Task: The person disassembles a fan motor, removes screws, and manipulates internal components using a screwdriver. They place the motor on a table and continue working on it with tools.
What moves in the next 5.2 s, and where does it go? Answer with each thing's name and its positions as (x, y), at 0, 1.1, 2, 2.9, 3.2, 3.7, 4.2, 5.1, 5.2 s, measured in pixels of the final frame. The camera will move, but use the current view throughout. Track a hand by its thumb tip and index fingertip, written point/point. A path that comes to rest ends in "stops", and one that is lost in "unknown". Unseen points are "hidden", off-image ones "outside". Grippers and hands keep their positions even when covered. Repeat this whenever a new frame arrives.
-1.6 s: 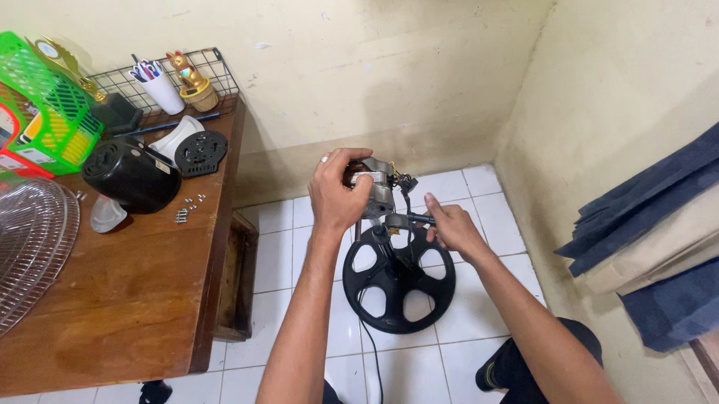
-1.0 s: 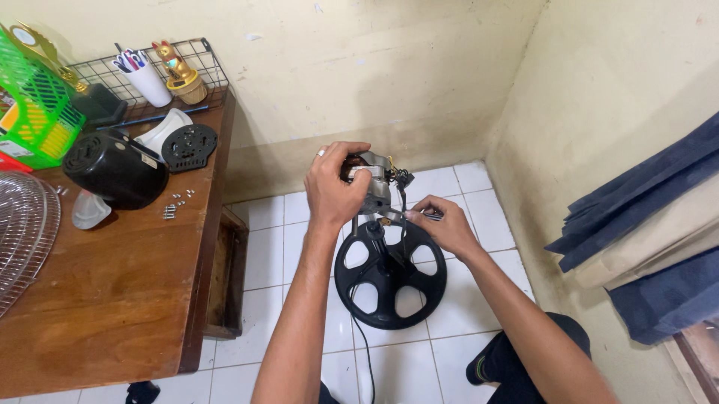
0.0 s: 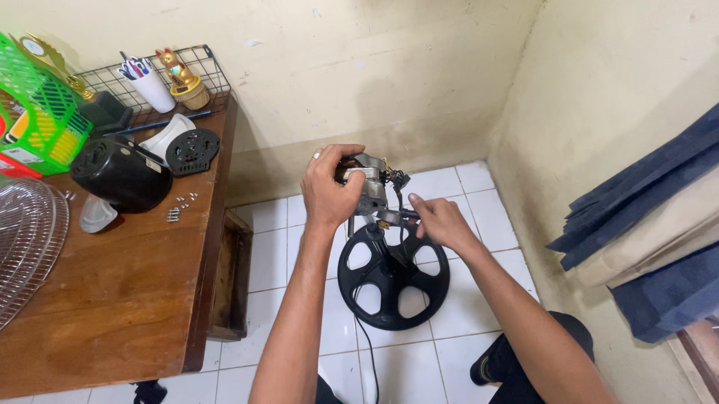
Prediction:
left hand: (353, 172)/(360, 152) (377, 169)/(361, 151) (373, 167)/(361, 149) (367, 168)/(361, 149) (368, 168)/(361, 150) (366, 169)/(361, 150) stops
right hand: (409, 197)/(415, 223) (407, 203)/(414, 221) (409, 209)/(412, 214) (409, 211)/(415, 221) (405, 216)/(411, 208) (409, 208)/(414, 218) (414, 201)/(418, 227) (407, 198)/(414, 218) (407, 204)/(415, 218)

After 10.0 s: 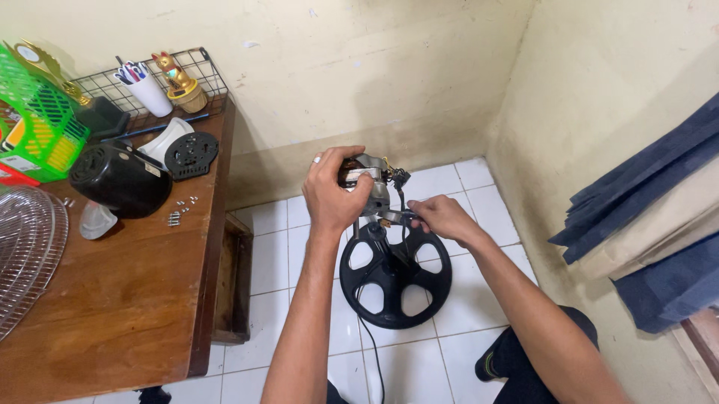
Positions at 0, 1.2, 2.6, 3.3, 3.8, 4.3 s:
black-handled screwdriver: (413, 215) (409, 210) (409, 212) (411, 211) (409, 212) (404, 202)
right hand: (408, 201)/(416, 225) (399, 216)/(409, 209) (400, 221)/(409, 215) (400, 216)/(410, 213) (400, 205)/(414, 227) (398, 199)/(411, 207)

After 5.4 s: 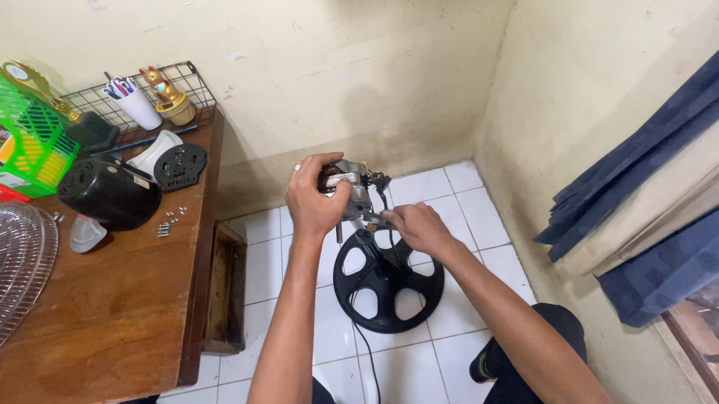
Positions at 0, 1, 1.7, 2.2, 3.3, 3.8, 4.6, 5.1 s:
black-handled screwdriver: (391, 219) (414, 212) (373, 219) (258, 248) (133, 266) (130, 266) (135, 260) (139, 266)
left hand: (341, 180)/(339, 158) (344, 174)/(339, 152) (316, 205)/(298, 179) (257, 287)/(241, 257) (128, 276)/(120, 272) (124, 274)/(114, 268) (122, 279)/(104, 279) (140, 278)/(123, 275)
right hand: (382, 214)/(396, 227) (414, 222)/(405, 218) (378, 244)/(373, 218) (256, 266)/(252, 242) (140, 273)/(132, 253) (135, 275)/(127, 249) (157, 285)/(138, 251) (159, 291)/(142, 259)

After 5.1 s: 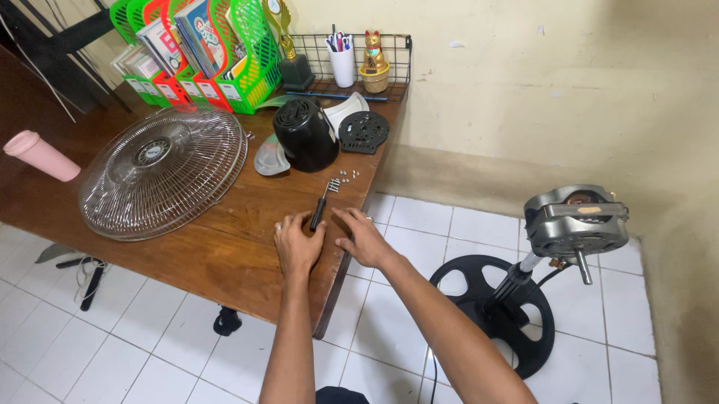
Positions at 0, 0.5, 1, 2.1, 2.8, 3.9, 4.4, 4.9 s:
silver metal fan motor: (575, 221) (575, 221) (575, 221) (561, 225) (570, 222) (621, 191) (651, 256) (604, 273)
left hand: (323, 223)/(309, 214) (325, 229)/(294, 211) (430, 264)/(404, 215) (532, 236)/(522, 201) (540, 262)/(530, 256) (549, 266)/(538, 268) (538, 270)/(524, 242) (606, 280)/(584, 239)
right hand: (337, 243)/(334, 208) (349, 249)/(349, 212) (540, 322)/(554, 267) (579, 263)/(597, 201) (573, 249)/(612, 203) (629, 228)/(688, 172) (673, 270)/(705, 231) (642, 282)/(638, 243)

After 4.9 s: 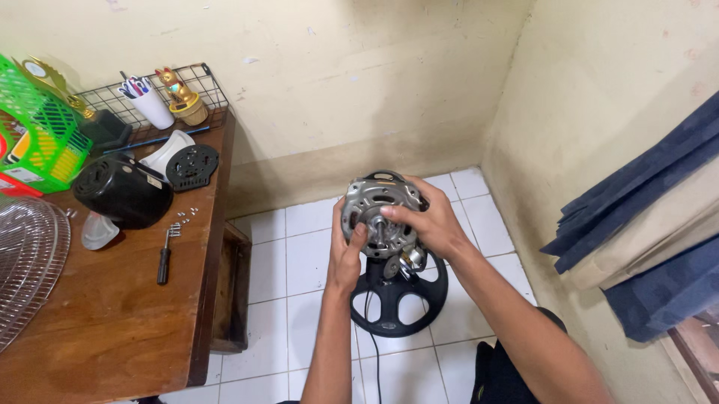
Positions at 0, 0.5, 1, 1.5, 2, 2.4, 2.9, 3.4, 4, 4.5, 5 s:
silver metal fan motor: (382, 213) (339, 222) (249, 220) (86, 270) (25, 302) (21, 300) (26, 334) (36, 329) (77, 310) (42, 315) (38, 316)
left hand: (361, 222)/(357, 192) (316, 220)/(328, 212) (221, 223)/(245, 211) (74, 269)/(124, 251) (20, 301)/(69, 282) (6, 298)/(61, 287) (18, 333)/(71, 328) (31, 322)/(76, 326) (74, 307)/(101, 327) (67, 319)/(62, 304) (61, 325)/(65, 303)
right hand: (385, 212)/(386, 181) (347, 195)/(348, 199) (272, 184)/(288, 191) (102, 246)/(149, 222) (31, 276)/(94, 254) (39, 275)/(96, 263) (44, 315)/(95, 299) (47, 305)/(93, 293) (87, 284)/(122, 282) (71, 314)/(90, 290) (43, 342)/(62, 307)

